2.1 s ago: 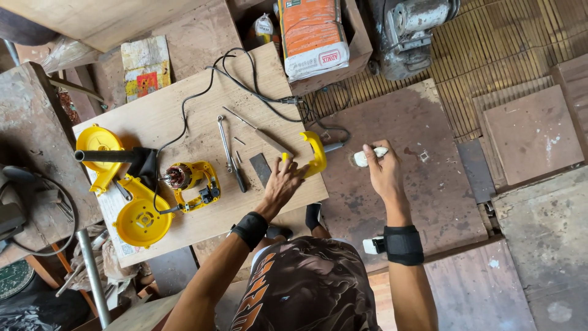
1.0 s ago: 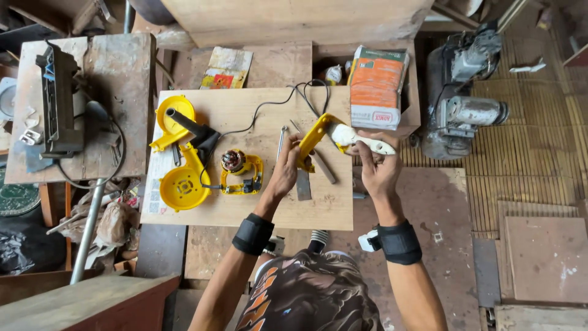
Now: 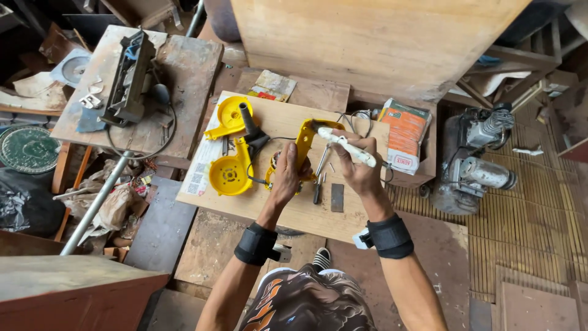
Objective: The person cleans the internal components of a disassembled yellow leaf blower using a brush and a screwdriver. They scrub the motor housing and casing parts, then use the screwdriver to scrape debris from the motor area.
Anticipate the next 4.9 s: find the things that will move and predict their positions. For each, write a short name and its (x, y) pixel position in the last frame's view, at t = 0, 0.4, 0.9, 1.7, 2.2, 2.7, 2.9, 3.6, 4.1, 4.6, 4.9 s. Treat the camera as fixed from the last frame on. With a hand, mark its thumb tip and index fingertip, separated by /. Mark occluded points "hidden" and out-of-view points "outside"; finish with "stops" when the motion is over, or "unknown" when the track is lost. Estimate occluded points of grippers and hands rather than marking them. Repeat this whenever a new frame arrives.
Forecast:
white paintbrush: (344, 144) (312, 155) (307, 157) (348, 156) (381, 133) (384, 121) (384, 127) (396, 127) (398, 128) (392, 127) (366, 150)
yellow handle cover: (309, 132) (280, 143) (271, 151) (289, 137) (330, 118) (347, 114) (341, 111) (359, 119) (356, 120) (346, 118) (342, 112)
left hand: (290, 145)/(303, 154) (265, 159)/(277, 161) (256, 165)/(266, 159) (274, 155)/(284, 154) (314, 136)/(323, 135) (337, 131)/(338, 128) (332, 128)/(334, 127) (350, 133)/(347, 131) (347, 134)/(347, 133) (335, 132)/(344, 132) (332, 130)/(338, 124)
right hand: (335, 146)/(348, 141) (301, 157)/(316, 148) (297, 159)/(308, 152) (337, 154)/(345, 158) (369, 133)/(375, 137) (373, 122)/(384, 127) (372, 128)/(381, 133) (386, 125)/(398, 131) (390, 131)/(399, 134) (386, 123)/(394, 128) (356, 146)/(363, 149)

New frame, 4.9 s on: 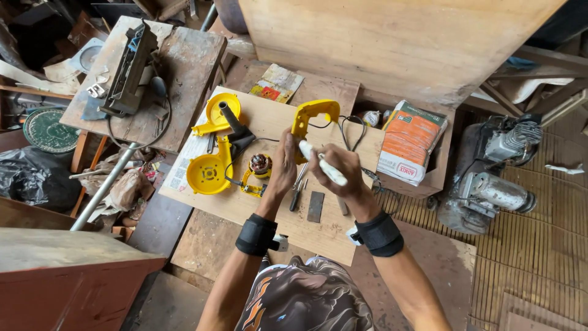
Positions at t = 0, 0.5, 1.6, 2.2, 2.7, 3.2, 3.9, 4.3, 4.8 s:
white paintbrush: (321, 162) (332, 151) (305, 164) (318, 159) (301, 165) (290, 149) (348, 183) (346, 200) (344, 204)
yellow handle cover: (303, 117) (303, 110) (305, 99) (297, 96) (285, 98) (297, 128) (262, 154) (286, 173) (290, 176)
left hand: (288, 137)/(301, 129) (284, 130)/(302, 120) (285, 121)/(301, 111) (275, 119)/(299, 119) (266, 120)/(291, 122) (276, 138)/(295, 134) (251, 179)/(257, 159) (270, 192)/(276, 177) (275, 192)/(281, 177)
right hand: (308, 157)/(318, 161) (322, 146)/(328, 152) (298, 162)/(309, 168) (307, 160)/(318, 172) (295, 166)/(307, 170) (280, 152)/(283, 147) (338, 186)/(338, 177) (340, 208)/(338, 197) (334, 207)/(335, 198)

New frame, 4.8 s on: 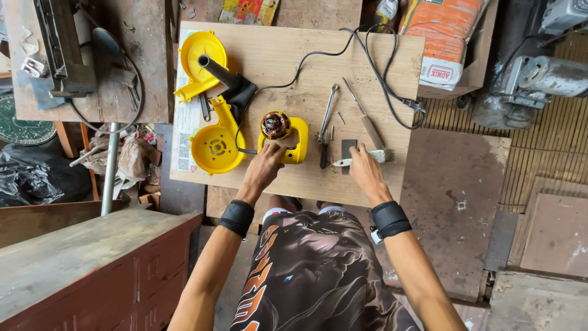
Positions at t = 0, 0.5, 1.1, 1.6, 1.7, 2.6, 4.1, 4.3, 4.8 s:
yellow handle cover: (295, 143) (294, 142) (289, 138) (283, 144) (283, 144) (292, 150) (294, 156) (294, 157) (289, 155)
yellow motor housing with cord: (280, 137) (280, 137) (280, 137) (282, 136) (283, 136) (290, 142) stops
copper-wound motor rotor: (274, 123) (274, 123) (274, 123) (283, 127) (284, 127) (291, 134) stops
left hand: (283, 166)/(285, 147) (278, 165)/(282, 145) (278, 162)/(278, 139) (262, 141)/(256, 131) (263, 141)/(258, 133) (272, 145)/(266, 139) (267, 150)/(263, 142) (267, 148)/(261, 139) (265, 148)/(261, 137)
right hand: (355, 162)/(354, 149) (308, 142)/(317, 134) (292, 134)/(310, 125) (289, 128)/(293, 113) (289, 129)/(293, 114) (302, 126)/(310, 123) (304, 119)/(306, 132) (304, 120)/(306, 132) (305, 127)/(304, 143)

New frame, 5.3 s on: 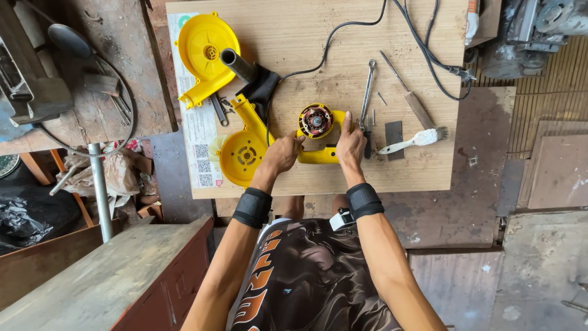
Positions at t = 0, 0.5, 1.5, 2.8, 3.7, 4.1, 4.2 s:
yellow motor housing with cord: (318, 131) (316, 132) (316, 130) (321, 136) (321, 138) (320, 138) (320, 143)
left hand: (303, 135)/(297, 140) (302, 139)/(295, 137) (315, 163)/(315, 143) (317, 158)/(318, 150) (317, 161)/(318, 148) (329, 166)/(322, 144) (327, 169)/(324, 148)
right hand: (348, 114)/(342, 132) (341, 114)/(342, 126) (342, 112)/(341, 129) (346, 113)/(343, 121) (346, 109)/(344, 113) (364, 152)/(345, 129) (361, 158)/(345, 133)

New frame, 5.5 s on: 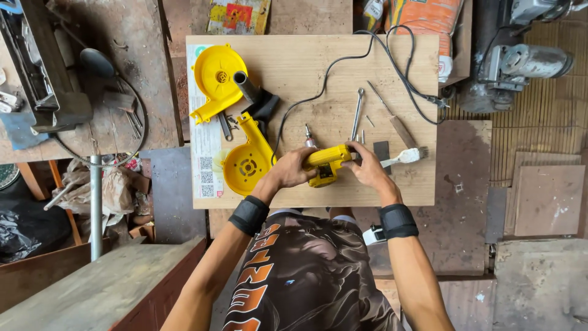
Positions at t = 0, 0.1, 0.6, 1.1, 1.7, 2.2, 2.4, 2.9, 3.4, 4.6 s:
yellow handle cover: (329, 154) (330, 156) (335, 167) (338, 167) (343, 173) (338, 178) (337, 181) (338, 179) (341, 176) (350, 147)
yellow motor housing with cord: (322, 170) (324, 171) (322, 162) (323, 163) (326, 157) (321, 160) (321, 162) (324, 163) (325, 162) (348, 176)
copper-wound motor rotor: (310, 140) (313, 140) (317, 136) (316, 133) (335, 126) (333, 142) (331, 147) (354, 123) (346, 115) (349, 116)
left hand: (316, 172)/(317, 150) (317, 173)/(318, 150) (321, 184)/(325, 161) (326, 185)/(329, 163) (320, 187)/(330, 167) (312, 187)/(325, 175) (313, 190)/(326, 178) (314, 192)/(324, 178) (320, 195)/(323, 175) (351, 163)/(334, 155)
right hand: (341, 165)/(344, 144) (343, 167)/(345, 146) (337, 136)/(342, 132) (310, 142)/(320, 124) (325, 134)/(336, 118) (325, 152)/(332, 134) (324, 158)/(330, 140) (344, 127)/(352, 114) (339, 116)/(349, 103) (364, 166)/(361, 143)

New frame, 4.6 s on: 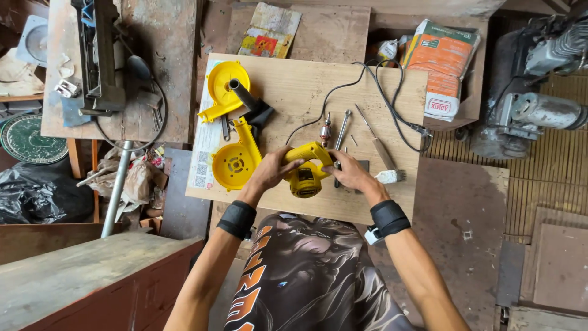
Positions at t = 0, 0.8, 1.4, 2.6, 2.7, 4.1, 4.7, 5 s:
yellow handle cover: (310, 151) (299, 137) (296, 128) (308, 159) (307, 159) (289, 148) stops
yellow motor housing with cord: (306, 177) (295, 171) (295, 164) (296, 166) (295, 166) (280, 151) stops
left hand: (303, 162)/(294, 156) (285, 144)/(282, 149) (278, 132)/(280, 146) (304, 172)/(302, 154) (302, 172)/(302, 152) (237, 125)/(238, 127) stops
right hand: (323, 171)/(326, 152) (313, 151)/(319, 144) (315, 143)/(325, 137) (332, 172)/(332, 159) (331, 173)/(331, 159) (302, 137)/(306, 131) stops

